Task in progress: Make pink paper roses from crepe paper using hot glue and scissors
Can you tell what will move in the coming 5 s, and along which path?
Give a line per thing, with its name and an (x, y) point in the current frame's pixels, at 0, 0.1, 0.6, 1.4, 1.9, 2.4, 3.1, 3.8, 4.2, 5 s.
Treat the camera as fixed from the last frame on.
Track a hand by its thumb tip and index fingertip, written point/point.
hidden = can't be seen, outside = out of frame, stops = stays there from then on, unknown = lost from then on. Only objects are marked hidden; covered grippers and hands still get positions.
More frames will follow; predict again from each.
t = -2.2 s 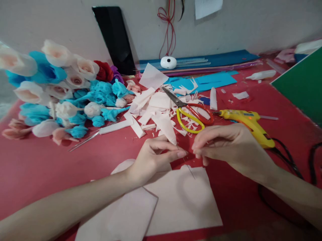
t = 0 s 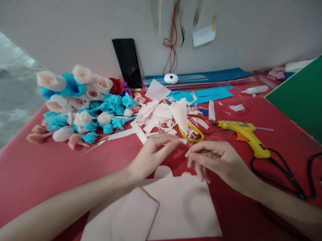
pink paper rose on wire stem: (180, 114) (179, 116) (172, 132) (198, 196) (184, 185) (201, 146) (241, 127) (278, 119) (279, 120) (257, 126)
left hand: (180, 142)/(185, 141) (175, 136)/(185, 132) (184, 150)/(192, 162) (202, 196)/(217, 163) (194, 186)/(204, 155) (199, 183)/(198, 134) (189, 173)/(197, 154) (190, 176)/(199, 157) (190, 174)/(200, 158) (188, 164)/(179, 173)
right hand: (189, 154)/(188, 160) (188, 155)/(187, 163) (183, 162)/(183, 167) (191, 165)/(184, 166) (189, 169)/(190, 178) (195, 163)/(192, 167) (214, 144)/(209, 150) (228, 133)/(226, 135) (230, 131)/(228, 135) (215, 137)/(218, 145)

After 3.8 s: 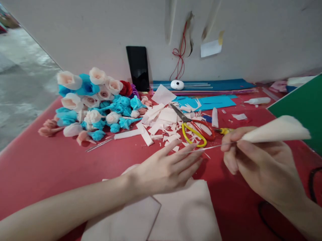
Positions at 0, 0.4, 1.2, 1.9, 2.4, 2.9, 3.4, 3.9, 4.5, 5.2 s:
pink paper rose on wire stem: (279, 130) (281, 131) (260, 135) (205, 180) (201, 162) (191, 167) (190, 165) (190, 161) (198, 151) (213, 171)
pink crepe paper petal: (169, 174) (169, 174) (169, 174) (169, 174) (169, 174) (169, 174) (169, 176) (172, 173) (182, 167) (199, 156)
left hand: (193, 179)/(203, 161) (193, 177)/(203, 162) (194, 167)/(185, 175) (199, 169)/(202, 163) (185, 157)/(196, 140) (167, 169)/(171, 171) (166, 170)/(174, 178) (170, 174)/(181, 181) unknown
right hand: (233, 140)/(231, 142) (235, 138)/(233, 141) (220, 143)/(222, 150) (199, 166)/(193, 159) (200, 161)/(199, 163) (201, 158)/(201, 162) (201, 158)/(201, 161) (200, 158)/(200, 160) (199, 161)/(204, 163) (205, 166)/(203, 166)

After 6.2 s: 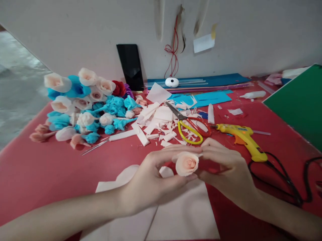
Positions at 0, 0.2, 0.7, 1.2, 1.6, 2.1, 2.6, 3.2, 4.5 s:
pink paper rose on wire stem: (187, 164) (185, 163) (180, 158) (179, 156) (182, 158) (182, 176) (183, 179) (184, 177) (181, 171)
pink crepe paper petal: (185, 155) (188, 155) (186, 151) (187, 151) (187, 162) (187, 183) (190, 173) (190, 171) (186, 169)
left hand: (196, 174)/(205, 161) (194, 171)/(202, 163) (195, 168)/(199, 161) (195, 172)/(197, 158) (179, 171)/(196, 126) (187, 187)/(201, 179) (189, 188)/(200, 185) (188, 185)/(202, 182) (186, 176)/(190, 172)
right hand: (189, 163)/(192, 169) (188, 166)/(191, 168) (189, 166)/(192, 171) (188, 170)/(188, 172) (195, 177)/(195, 177) (198, 187)/(197, 185) (196, 192)/(195, 187) (201, 187)/(197, 186) unknown

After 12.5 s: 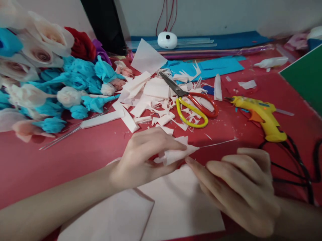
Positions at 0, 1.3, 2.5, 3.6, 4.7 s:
pink paper rose on wire stem: (176, 153) (176, 154) (179, 154) (179, 164) (174, 146)
pink crepe paper petal: (178, 155) (179, 156) (182, 156) (182, 166) (176, 147)
left hand: (183, 161)/(188, 151) (185, 163)/(191, 155) (186, 169)/(197, 126) (190, 173)/(195, 161) (184, 153)/(184, 142)
right hand: (202, 169)/(188, 162) (208, 153)/(206, 146) (200, 158)/(201, 147) (196, 167)/(201, 146) unknown

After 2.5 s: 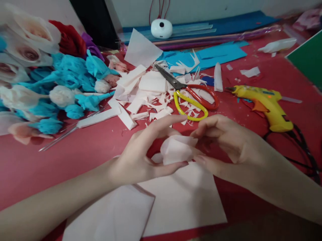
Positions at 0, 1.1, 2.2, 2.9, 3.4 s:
pink paper rose on wire stem: (176, 149) (177, 159) (171, 141) (173, 144) (178, 148)
pink crepe paper petal: (179, 151) (179, 161) (174, 142) (175, 145) (180, 149)
left hand: (185, 164)/(194, 118) (188, 168)/(193, 155) (182, 148)/(182, 136) (182, 151)/(188, 140) (184, 153)/(188, 142)
right hand: (199, 153)/(199, 140) (194, 162)/(199, 140) unknown

